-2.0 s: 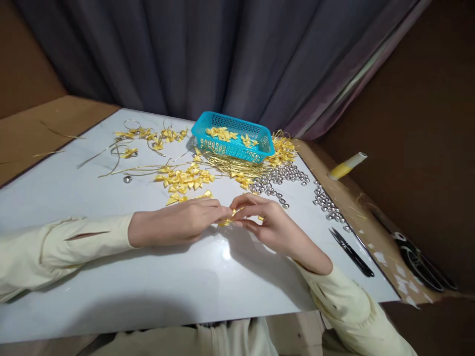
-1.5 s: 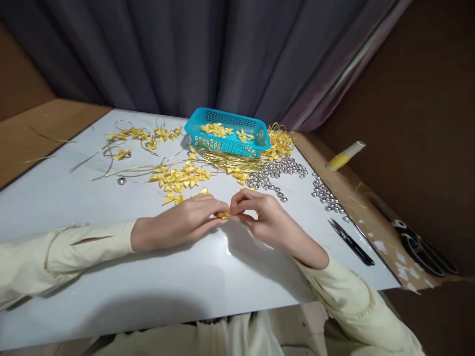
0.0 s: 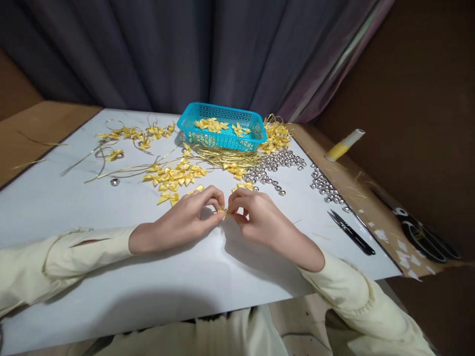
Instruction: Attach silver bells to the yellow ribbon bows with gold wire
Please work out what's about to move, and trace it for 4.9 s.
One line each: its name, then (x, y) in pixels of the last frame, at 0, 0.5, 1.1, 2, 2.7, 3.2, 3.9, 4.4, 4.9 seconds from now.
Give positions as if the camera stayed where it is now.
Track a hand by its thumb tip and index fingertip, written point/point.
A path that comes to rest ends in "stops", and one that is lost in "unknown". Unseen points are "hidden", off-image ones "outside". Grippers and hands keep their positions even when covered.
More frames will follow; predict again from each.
yellow ribbon bow: (224, 212) (225, 215) (224, 219) stops
gold wire piece: hidden (225, 221) (224, 225) (222, 231) (224, 231) (224, 229) (225, 229) (225, 230) (224, 233)
left hand: (223, 211)/(222, 209) (223, 214)/(219, 210) (224, 217)/(220, 215) (228, 220)/(224, 211) (226, 220)/(226, 209) (220, 224)/(219, 218) (219, 222)/(219, 213) (223, 227)/(219, 219) (221, 226)/(212, 230)
right hand: (241, 218)/(232, 221) (228, 217)/(228, 216) (228, 221)/(227, 222) (230, 224)/(226, 224) (232, 227)/(230, 209) (233, 225)/(228, 224) stops

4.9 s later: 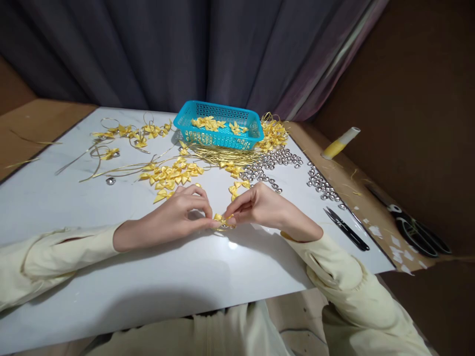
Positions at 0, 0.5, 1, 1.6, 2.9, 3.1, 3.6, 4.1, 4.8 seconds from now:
yellow ribbon bow: (221, 220) (222, 221) (222, 217) (220, 218) (212, 199) stops
gold wire piece: (221, 230) (221, 230) (221, 230) (219, 230) (200, 255) (183, 244) (172, 232) (190, 238) (192, 299)
small silver bell: (223, 225) (223, 227) (224, 223) (224, 223) (215, 203) stops
left hand: (219, 223)/(210, 227) (225, 218)/(215, 223) (222, 227)/(216, 219) (219, 207)/(213, 207) (185, 263)/(200, 254) (192, 253)/(203, 267) (167, 229)/(182, 222) (186, 235)/(197, 249) (187, 284)/(180, 290)
right hand: (232, 222)/(223, 221) (231, 224)/(224, 220) (233, 217)/(227, 214) (232, 217)/(226, 214) (221, 270)/(200, 270) (197, 260)/(176, 270) (181, 242)/(174, 270) (209, 230)/(206, 237) (210, 286)/(217, 249)

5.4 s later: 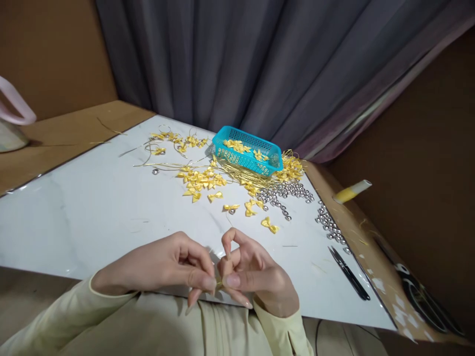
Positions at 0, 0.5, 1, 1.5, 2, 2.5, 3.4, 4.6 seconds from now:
gold wire piece: (219, 284) (220, 283) (218, 283) (215, 284) (216, 289) (216, 289) (218, 268) (220, 256)
left hand: (219, 285)/(208, 296) (216, 287)/(212, 303) (217, 290)/(209, 302) (214, 296)/(214, 301) (211, 293)/(213, 307) (209, 294)/(207, 312) (215, 267)/(218, 279) (219, 248)/(216, 262)
right hand: (228, 287)/(230, 256) (226, 286)/(229, 267) (214, 294)/(216, 293) (221, 281)/(218, 294) (220, 283)/(219, 295) (216, 293)/(215, 300) (227, 268)/(212, 275) (229, 250)/(219, 260)

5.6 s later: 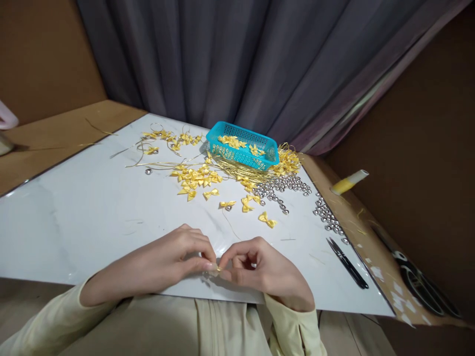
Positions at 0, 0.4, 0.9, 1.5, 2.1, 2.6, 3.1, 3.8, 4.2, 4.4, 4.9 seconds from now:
gold wire piece: (215, 270) (217, 260) (219, 258) (220, 262) (221, 263) (221, 264) (220, 262) (218, 261) (218, 261) (218, 259) (222, 254)
left hand: (214, 263)/(214, 277) (216, 259)/(212, 271) (217, 257)/(213, 267) (214, 262)/(212, 275) (214, 263)/(214, 277) (214, 265)/(213, 277) (216, 264)/(214, 274) (214, 260)/(217, 270) (214, 259)/(216, 269) (214, 259)/(216, 270) (183, 244)/(191, 228)
right hand: (221, 276)/(221, 279) (226, 264)/(218, 265) (224, 266)/(216, 257) (226, 264)/(217, 268) (222, 268)/(218, 272) (223, 270)/(220, 274) (225, 265)/(221, 273) (228, 263)/(221, 270) (227, 262)/(220, 271) (227, 262)/(220, 270) (236, 252)/(227, 260)

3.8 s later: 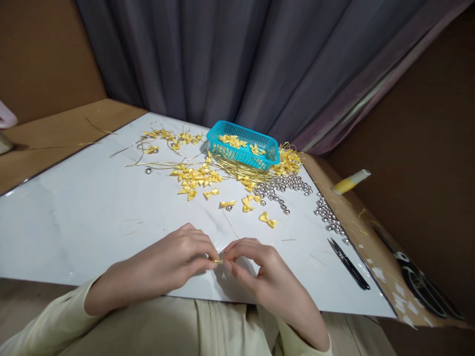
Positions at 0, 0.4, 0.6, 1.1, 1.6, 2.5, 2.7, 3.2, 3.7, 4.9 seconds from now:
yellow ribbon bow: (227, 204) (227, 204) (227, 204) (227, 204) (232, 204) (243, 198) (243, 202) (250, 200) (249, 204) (256, 201)
gold wire piece: (219, 261) (218, 261) (218, 260) (223, 255) (243, 216) (242, 205) (242, 208) (242, 216) (240, 218) (244, 220)
left hand: (215, 261)/(217, 271) (215, 259)/(217, 270) (214, 259)/(216, 270) (183, 244)/(191, 228) (226, 199)/(222, 200) (232, 197)/(232, 201) (238, 202)/(238, 206) (249, 195)/(248, 195) (250, 196)/(237, 208) (255, 202)/(243, 214)
right hand: (228, 263)/(222, 271) (228, 263)/(220, 271) (227, 262)/(220, 270) (237, 253)/(228, 261) (250, 209)/(249, 216) (253, 205)/(247, 211) (251, 205)/(246, 211) (256, 200)/(249, 205) (256, 202)/(248, 207) (255, 201)/(254, 201)

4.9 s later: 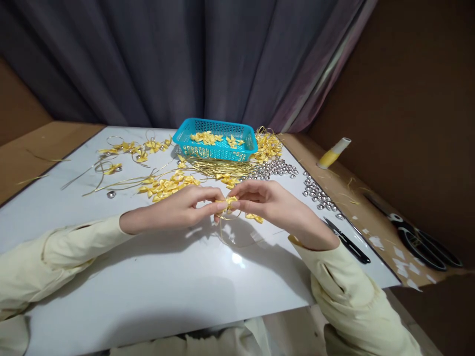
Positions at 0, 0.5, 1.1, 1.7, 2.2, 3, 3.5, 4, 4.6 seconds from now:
yellow ribbon bow: (229, 204) (228, 195) (223, 198) hidden hidden hidden hidden (213, 250) (213, 251)
gold wire piece: (222, 227) (221, 210) (219, 210) (212, 213) (213, 219) hidden hidden (220, 262) (213, 263)
left hand: (229, 205)/(221, 219) (227, 191)/(220, 207) (220, 196)/(216, 207) (218, 196)/(211, 208) (218, 208)/(205, 221) (188, 164)/(180, 175) (192, 162)/(183, 173) (217, 249)/(206, 262) (216, 250)/(204, 262)
right hand: (230, 203)/(229, 202) (230, 189)/(240, 190) (223, 201)/(219, 205) (241, 188)/(246, 193) (284, 166)/(285, 179) (287, 191)/(278, 187) (307, 218)/(293, 223) unknown

